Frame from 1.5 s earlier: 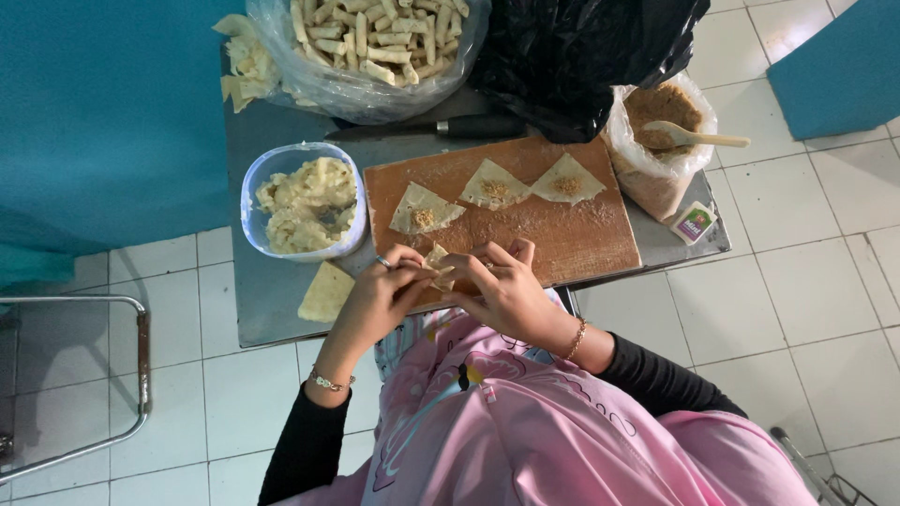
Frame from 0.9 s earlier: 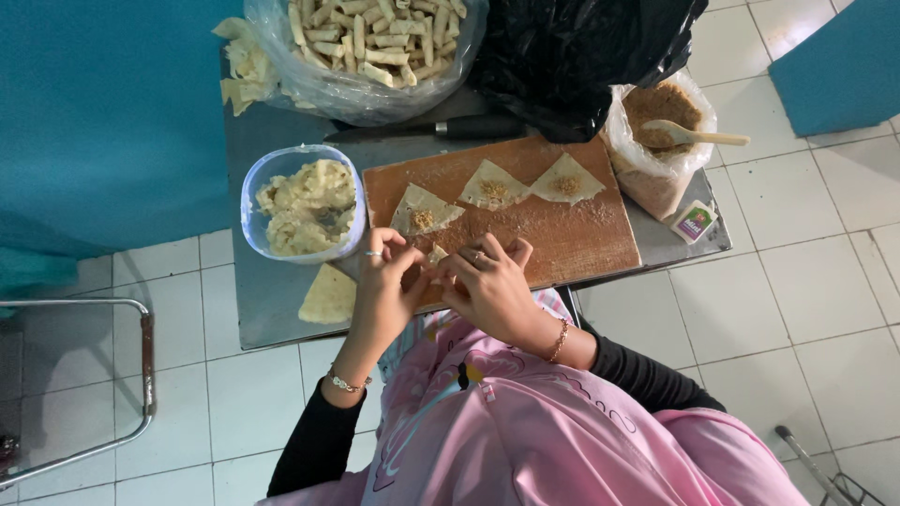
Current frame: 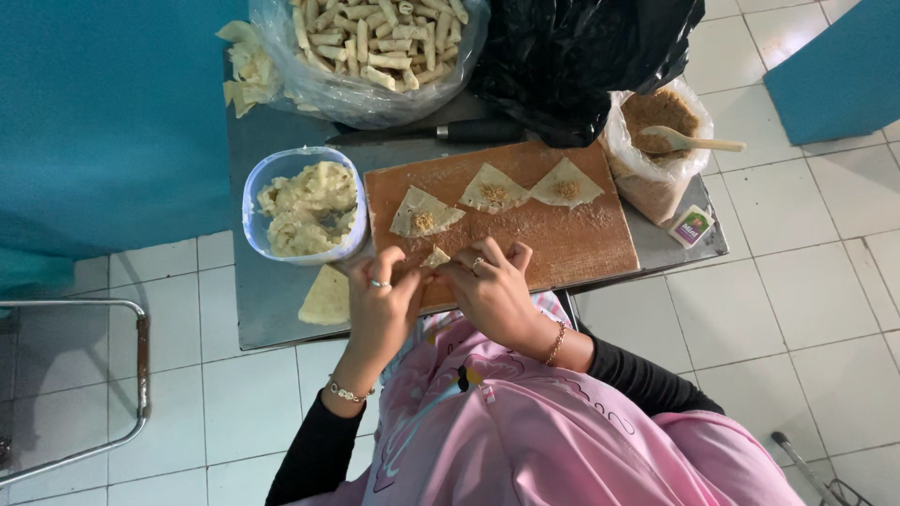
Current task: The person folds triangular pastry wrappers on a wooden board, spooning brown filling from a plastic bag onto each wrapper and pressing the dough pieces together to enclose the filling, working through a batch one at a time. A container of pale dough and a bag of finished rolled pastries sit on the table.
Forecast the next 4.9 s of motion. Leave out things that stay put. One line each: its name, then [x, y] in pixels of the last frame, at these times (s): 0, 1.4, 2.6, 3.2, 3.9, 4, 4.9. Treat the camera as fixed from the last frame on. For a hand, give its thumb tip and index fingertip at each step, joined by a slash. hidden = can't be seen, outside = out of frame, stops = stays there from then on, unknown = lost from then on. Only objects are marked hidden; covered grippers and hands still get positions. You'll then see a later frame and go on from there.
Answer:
filled triangular pastry wrapper: [435, 261] [431, 259] [430, 243] hidden hidden hidden hidden
left hand: [424, 283]/[429, 268] [426, 280]/[425, 253] [388, 236]/[383, 226] [400, 231]/[387, 226] [396, 239]/[399, 208] [401, 236]/[408, 203] [415, 233]/[418, 219]
right hand: [452, 285]/[439, 272] [455, 274]/[437, 255] [444, 249]/[441, 235] [449, 202]/[444, 167] [444, 218]/[447, 200] [443, 219]/[442, 195] [440, 236]/[431, 194]

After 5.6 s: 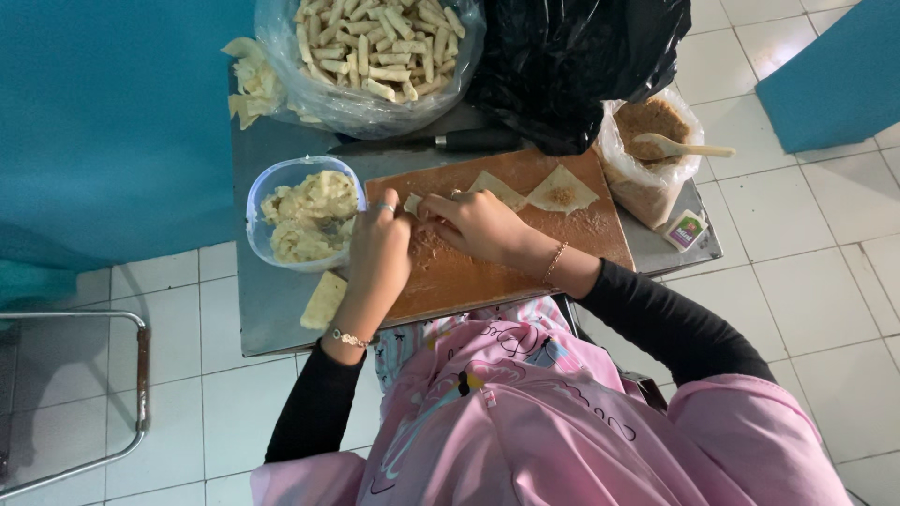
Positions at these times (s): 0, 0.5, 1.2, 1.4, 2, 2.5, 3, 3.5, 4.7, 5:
left hand: [403, 237]/[407, 230] [405, 229]/[405, 226] [410, 228]/[406, 226] [414, 222]/[408, 219] [403, 242]/[400, 242] [396, 235]/[397, 236] [395, 233]/[395, 235] [396, 235]/[396, 233] [427, 205]/[427, 195] [459, 200]/[449, 196]
right hand: [431, 227]/[427, 212] [428, 227]/[423, 218] [437, 230]/[426, 219] [431, 232]/[426, 216] [431, 220]/[429, 211] [428, 218]/[425, 206] [434, 214]/[421, 202] [429, 210]/[419, 188] [436, 103]/[422, 54] [470, 147]/[452, 109]

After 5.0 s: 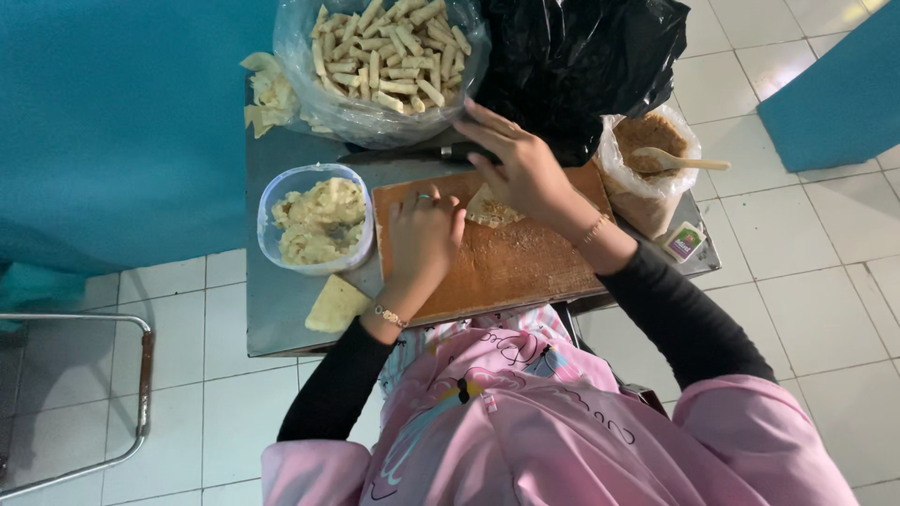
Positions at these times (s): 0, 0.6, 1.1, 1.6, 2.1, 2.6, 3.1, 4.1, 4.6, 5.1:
left hand: [463, 210]/[453, 206] [463, 218]/[455, 215] [465, 203]/[461, 199] [465, 205]/[463, 199] [484, 205]/[490, 193] [473, 212]/[487, 186] [468, 224]/[477, 209] [476, 212]/[469, 206] stops
right hand: [474, 159]/[458, 122] [518, 217]/[519, 207] [508, 212]/[512, 194] [503, 217]/[504, 190] [499, 217]/[502, 187] [494, 218]/[489, 184] [510, 226]/[493, 180] [491, 215]/[488, 203] [489, 214]/[490, 202] [500, 222]/[492, 211]

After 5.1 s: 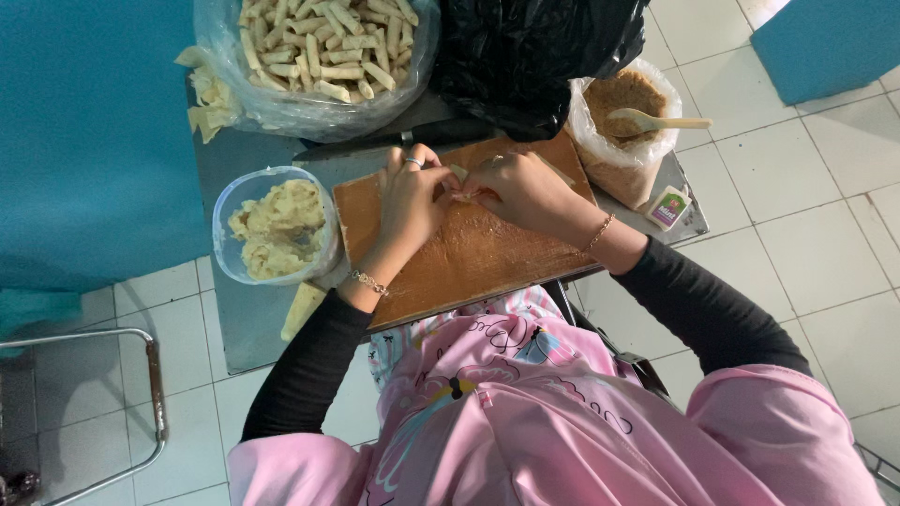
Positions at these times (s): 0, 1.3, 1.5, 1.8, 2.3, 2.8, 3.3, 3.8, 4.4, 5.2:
filled triangular pastry wrapper: [458, 184] [455, 182] [457, 179] [457, 177] [457, 175] [454, 174] [450, 173] [451, 162] [420, 105] hidden
filled triangular pastry wrapper: [561, 174] [561, 174] [561, 174] [561, 174] [561, 174] [561, 174] [561, 174] [561, 174] [561, 174] [537, 183]
left hand: [455, 195]/[452, 190] [457, 193]/[454, 190] [459, 189]/[456, 186] [457, 188]/[455, 186] [452, 194]/[449, 183] [452, 184]/[447, 182] [437, 180]/[443, 174] [427, 195]/[428, 194] [451, 219]/[454, 197] [508, 192]/[494, 188]
right hand: [479, 201]/[470, 191] [470, 186]/[464, 179] [469, 187]/[461, 181] [472, 192]/[468, 182] [475, 190]/[469, 184] [469, 181]/[463, 174] [476, 185]/[465, 170] [476, 184]/[465, 169] [424, 100]/[407, 83] [575, 188]/[584, 176]

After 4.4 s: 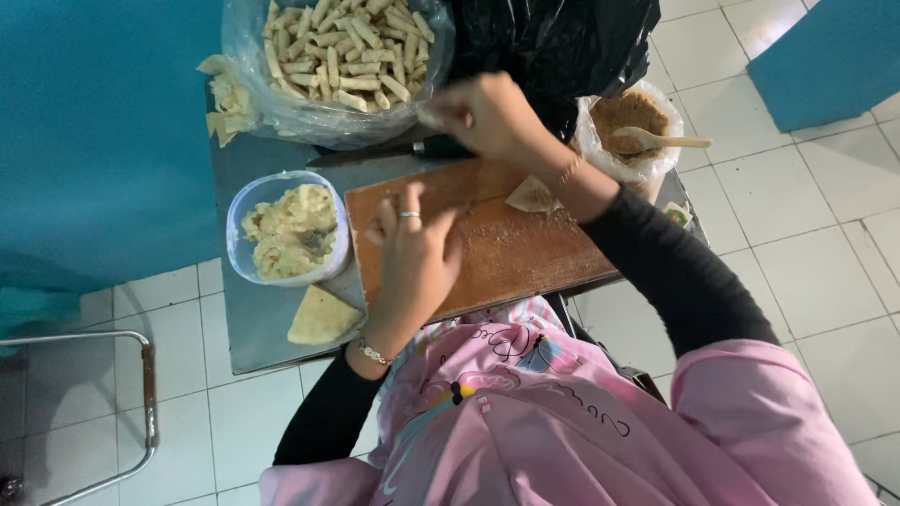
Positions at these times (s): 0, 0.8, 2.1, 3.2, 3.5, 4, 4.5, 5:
filled triangular pastry wrapper: [533, 197] [545, 194] [555, 192] [553, 185] [550, 183] stops
left hand: [457, 228]/[461, 208] [512, 205]/[499, 201] [532, 201]/[543, 184] [528, 203]/[539, 191] [534, 211]/[536, 190] [535, 196]/[535, 192] [527, 189]/[528, 183] [535, 196]/[532, 183]
right hand: [435, 114]/[419, 96] [578, 202]/[587, 191] [556, 197]/[566, 156] [551, 218]/[543, 154] [546, 209]/[541, 166] [548, 200]/[540, 156] [548, 198]/[542, 184] [548, 207]/[542, 189]

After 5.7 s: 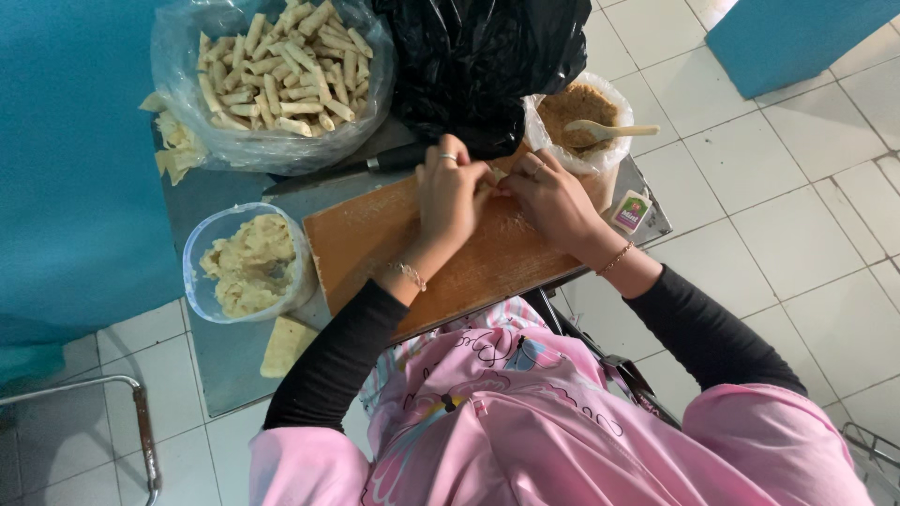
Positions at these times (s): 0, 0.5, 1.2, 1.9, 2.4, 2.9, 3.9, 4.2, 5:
filled triangular pastry wrapper: [498, 181] [498, 181] [497, 177] [491, 172] [483, 165] [470, 193] hidden hidden hidden
stack of plain triangular wrappers: [285, 347] [285, 347] [285, 347] [285, 347] [285, 347] [285, 347] [296, 348] [373, 349] [398, 329]
left hand: [488, 191]/[485, 187] [491, 192]/[493, 186] [488, 187]/[492, 177] [473, 202]/[475, 194] [456, 200]/[471, 173] [281, 338]/[262, 322] [300, 338]/[285, 331] [385, 326]/[369, 329] [395, 322]/[370, 297]
right hand: [515, 198]/[501, 189] [518, 201]/[503, 190] [517, 192]/[503, 182] [512, 191]/[498, 166] [514, 177]/[492, 156] [475, 195]/[486, 192] [403, 281]/[377, 247] [417, 327]/[389, 292] [427, 283]/[425, 278]

